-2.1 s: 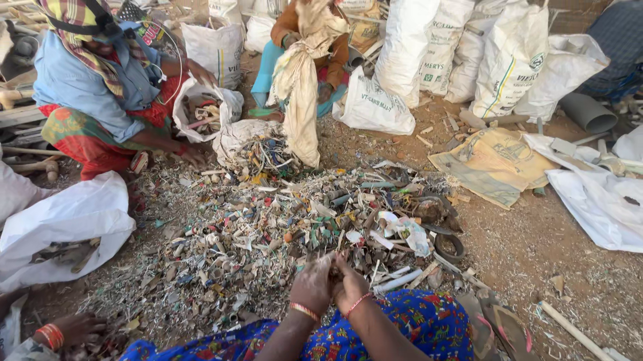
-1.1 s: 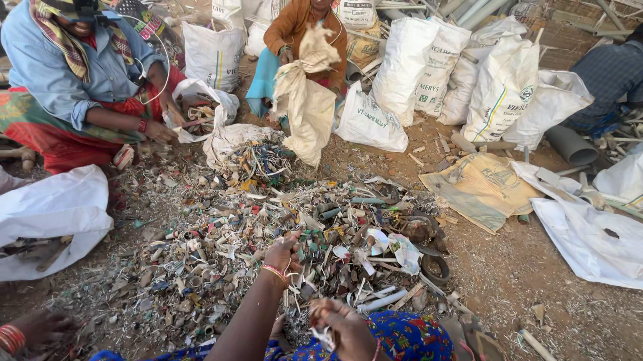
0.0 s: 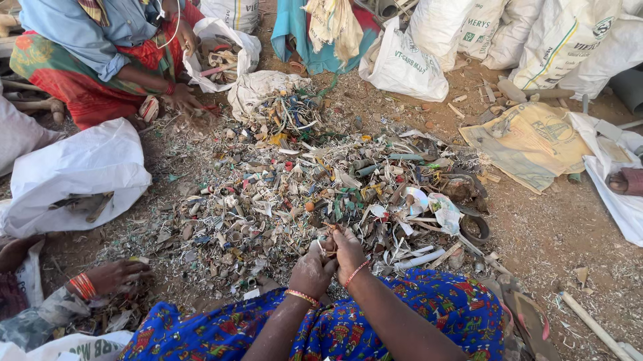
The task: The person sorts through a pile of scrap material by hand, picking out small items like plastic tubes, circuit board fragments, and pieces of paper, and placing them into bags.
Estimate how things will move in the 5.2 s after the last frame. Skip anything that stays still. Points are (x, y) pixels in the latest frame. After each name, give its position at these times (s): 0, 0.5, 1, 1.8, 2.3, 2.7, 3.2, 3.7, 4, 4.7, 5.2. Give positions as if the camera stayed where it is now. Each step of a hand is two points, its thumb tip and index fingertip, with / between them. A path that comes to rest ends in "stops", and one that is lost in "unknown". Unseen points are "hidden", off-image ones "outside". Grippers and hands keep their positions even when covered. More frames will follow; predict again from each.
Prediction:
bunch of thin plastic and wire scraps: (327, 244) (322, 251) (326, 267) (351, 275) outside hidden hidden hidden hidden hidden hidden
white plastic tube pieces: (420, 260) (420, 260) (420, 260) (420, 260) (420, 260) (420, 260) (420, 260) (406, 234) (400, 222) (330, 180) (319, 193)
left hand: (335, 258)/(329, 247) (310, 245)/(307, 242) (307, 229)/(306, 223) (352, 244)/(356, 253) (368, 249)/(372, 245) (347, 253)/(350, 248) (310, 250)/(311, 247) (318, 257)/(318, 253) (318, 256)/(319, 257) (340, 294)/(337, 291) (335, 308)/(331, 302)
right hand: (338, 230)/(334, 228) (341, 227)/(337, 226) (338, 250)/(333, 246) (361, 227)/(354, 241) outside outside (428, 210)/(430, 209) (421, 228)/(418, 233) (409, 233)/(406, 237) (350, 188)/(351, 183) (345, 210)/(347, 198)

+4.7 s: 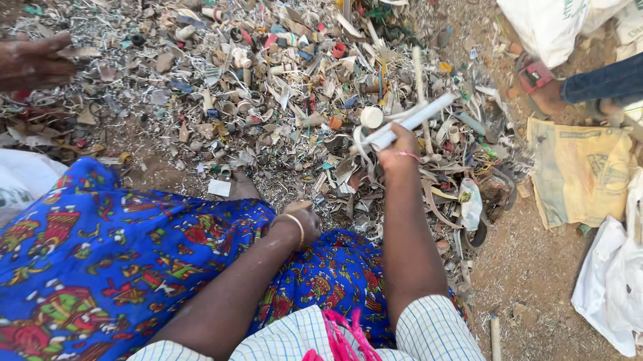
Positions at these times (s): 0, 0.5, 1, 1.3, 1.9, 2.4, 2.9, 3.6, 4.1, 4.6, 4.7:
white plastic tube pieces: (410, 122) (406, 135) (339, 209) (317, 219) (312, 214) (286, 174) (304, 183) (301, 172) (332, 192) (328, 223) (324, 224)
curled white plastic strap: (363, 150) (374, 166) (380, 224) (398, 221) (415, 226) (385, 213) (423, 185) (360, 191) (492, 261) (445, 242) (453, 223)
left hand: (319, 230)/(315, 222) (311, 245)/(306, 233) (310, 184)/(320, 192) (317, 175)/(320, 189) (330, 223)/(326, 198) (303, 175)/(296, 160) (314, 191)/(298, 171) (310, 180)/(294, 165) (330, 204)/(332, 178) (338, 246)/(333, 229) (332, 247)/(326, 230)
right hand: (393, 125)/(394, 118) (380, 153)/(390, 139) (328, 200)/(330, 195) (328, 204)/(324, 197) (368, 184)/(366, 168) (399, 192)/(417, 187) (423, 177)/(429, 176) (343, 175)/(343, 181) (506, 240)/(495, 249) (467, 201)/(456, 220) (477, 192)/(463, 202)

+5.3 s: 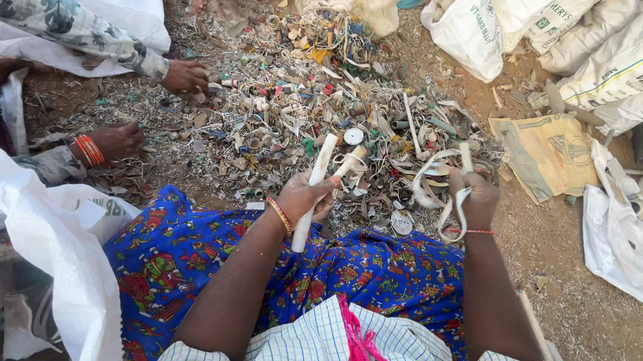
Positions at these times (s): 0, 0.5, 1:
white plastic tube pieces: (314, 191) (310, 188) (335, 215)
curled white plastic strap: (442, 193) (416, 202) (438, 171)
left hand: (337, 182)/(332, 189) (329, 170)/(331, 178) (339, 226)/(332, 218)
right hand: (451, 172)/(455, 190) (421, 184)/(430, 198) (461, 142)/(469, 161)

